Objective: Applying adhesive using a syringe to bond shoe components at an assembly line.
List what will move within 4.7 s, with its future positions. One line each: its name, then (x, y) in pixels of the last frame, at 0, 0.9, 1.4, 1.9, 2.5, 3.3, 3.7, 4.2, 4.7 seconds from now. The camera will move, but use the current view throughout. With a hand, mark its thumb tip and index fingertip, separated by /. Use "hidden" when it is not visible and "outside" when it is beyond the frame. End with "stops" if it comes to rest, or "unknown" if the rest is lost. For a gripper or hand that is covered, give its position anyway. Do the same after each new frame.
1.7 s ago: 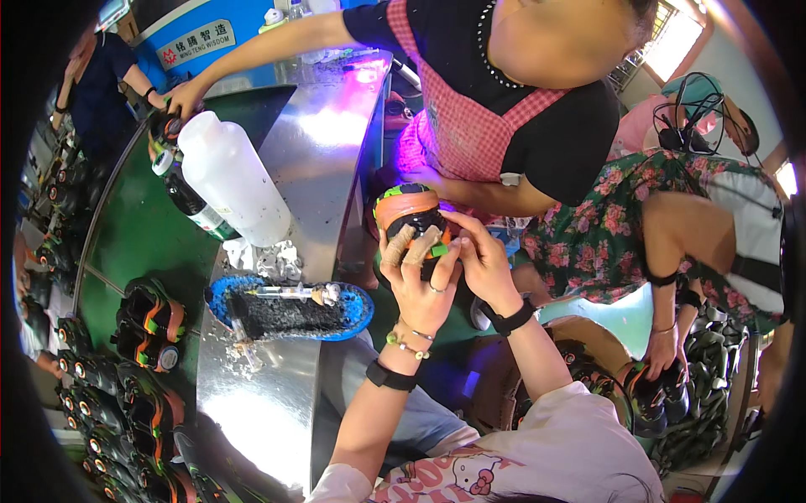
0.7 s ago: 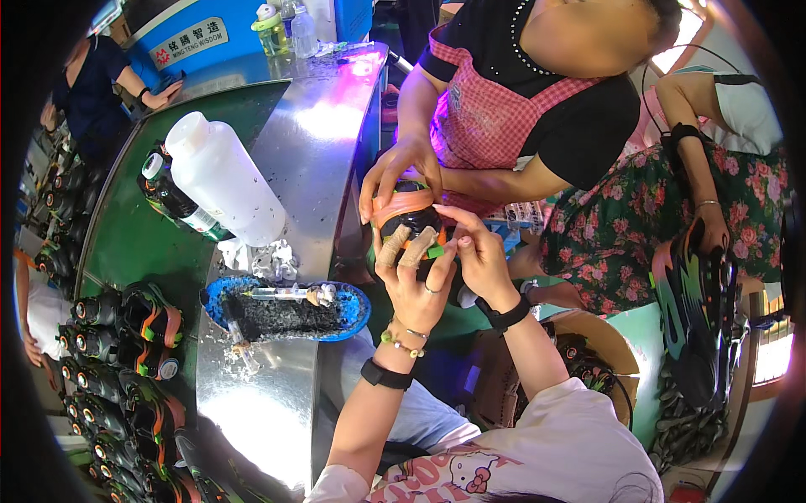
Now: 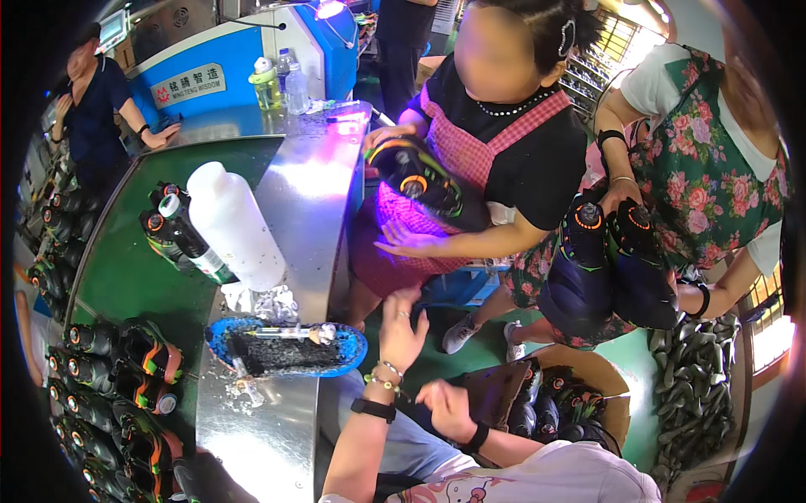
black sneaker with orange and green sole: (426, 182) (426, 182) (426, 182) (426, 182) (426, 182) (426, 182) (433, 317) (445, 426) outside
left hand: (420, 315)/(411, 293) (390, 346)/(382, 334) (399, 315)/(390, 300) (404, 308)/(394, 290) (400, 307)/(387, 285) (398, 340)/(384, 307) (365, 323)/(391, 300) (366, 382)/(379, 334) (349, 475)/(338, 418)
right hand: (429, 386)/(419, 397) (339, 466)/(319, 457) (338, 465)/(318, 456) (338, 467)/(318, 459) (338, 469)/(318, 459) (378, 467)/(361, 470) (436, 348)/(469, 319) (436, 412)/(427, 405) outside

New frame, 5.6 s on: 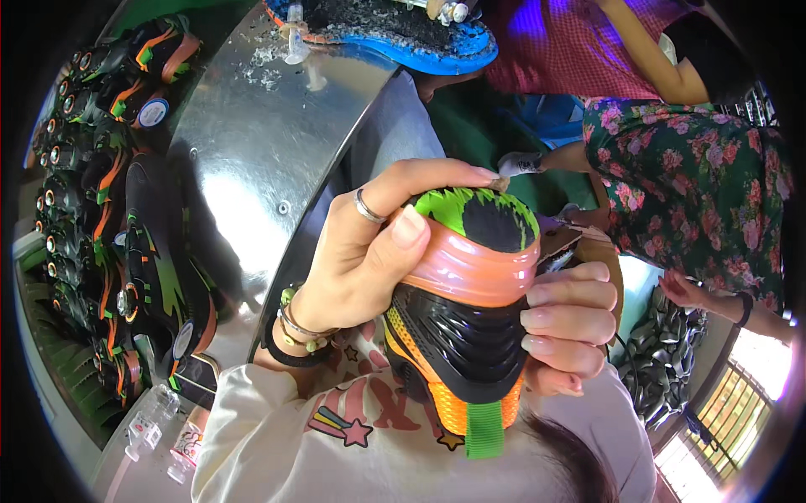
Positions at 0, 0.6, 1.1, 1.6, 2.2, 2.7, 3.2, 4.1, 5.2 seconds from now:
black sneaker with orange and green sole: (461, 308) (435, 299) (409, 207) (412, 195) (419, 198) (413, 205) (411, 201) (459, 190) (409, 194)
left hand: (419, 217)/(476, 167) (375, 220)/(444, 128) (401, 123)/(418, 117) (404, 116)/(421, 109) (410, 120)/(429, 115) (403, 120)/(421, 115) (407, 120)/(418, 109) (497, 227)/(521, 173) (412, 177)/(419, 152)
right hand: (567, 402)/(519, 343) (556, 377)/(531, 321) (508, 142)/(503, 141) (511, 132)/(511, 123) (513, 145)/(502, 146) (498, 138)/(477, 143) (512, 147)/(489, 146) (601, 161)/(572, 137) (473, 168)/(462, 130)

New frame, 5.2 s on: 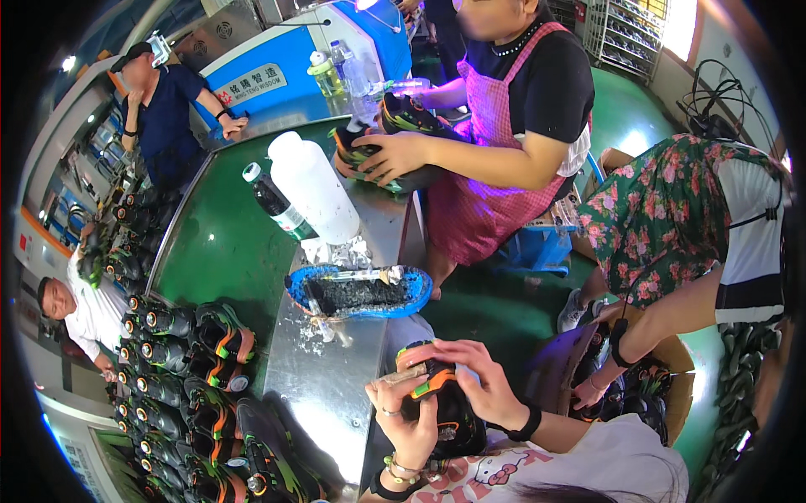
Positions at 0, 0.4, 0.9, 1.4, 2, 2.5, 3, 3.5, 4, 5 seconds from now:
black sneaker with orange and green sole: (438, 396) (409, 405) (401, 398) (407, 399) (406, 389) (368, 388) (397, 400) (399, 399) (392, 393) (393, 384)
adhesive syringe with yellow needle: (365, 275) (365, 275) (365, 275) (365, 275) (365, 275) (365, 275) (358, 271) (353, 264) (393, 281) (470, 292)
left hand: (426, 392)/(421, 381) (405, 426)/(402, 418) (431, 440)/(419, 429) (424, 444)/(405, 441) (438, 418)/(419, 418) (454, 408)/(394, 400) (447, 427)/(428, 418) (446, 422)/(443, 414) (443, 407)/(431, 406) (425, 398)/(430, 401)
right hand: (455, 373)/(440, 355) (418, 427)/(394, 389) (437, 441)/(410, 402) (451, 431)/(412, 412) (448, 422)/(423, 403) (415, 385)/(385, 382) (406, 298)/(377, 291) (403, 302)/(372, 287) (421, 250)/(450, 287) (426, 186)/(455, 245)

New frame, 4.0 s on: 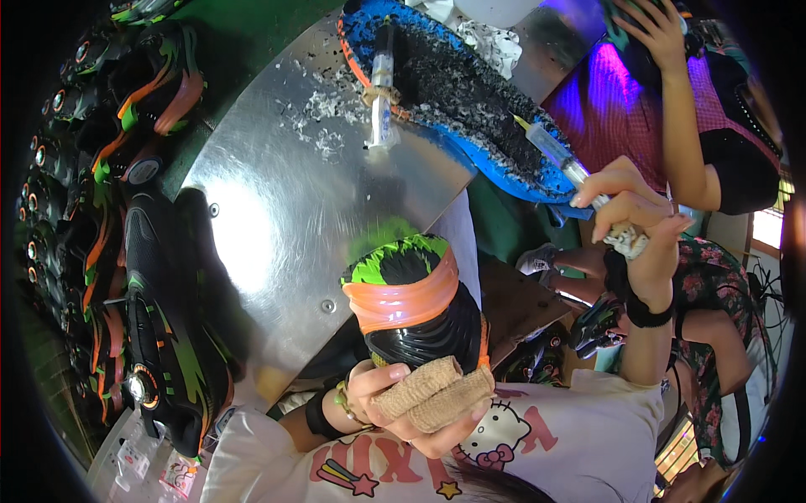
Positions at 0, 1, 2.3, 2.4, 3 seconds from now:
black sneaker with orange and green sole: (416, 314) (424, 299) (428, 300) (427, 298) (420, 301)
adhesive syringe with yellow needle: (569, 167) (625, 280) (637, 245) (608, 209) (438, 222)
left hand: (485, 387)/(489, 397) (496, 391)/(491, 389) (497, 401)/(490, 400) (496, 402)/(487, 396) (514, 402)/(488, 398)
right hand: (689, 223)/(603, 239) (776, 227)/(722, 289) (768, 215)/(709, 297) (780, 213)/(695, 303) (530, 404)/(467, 280)

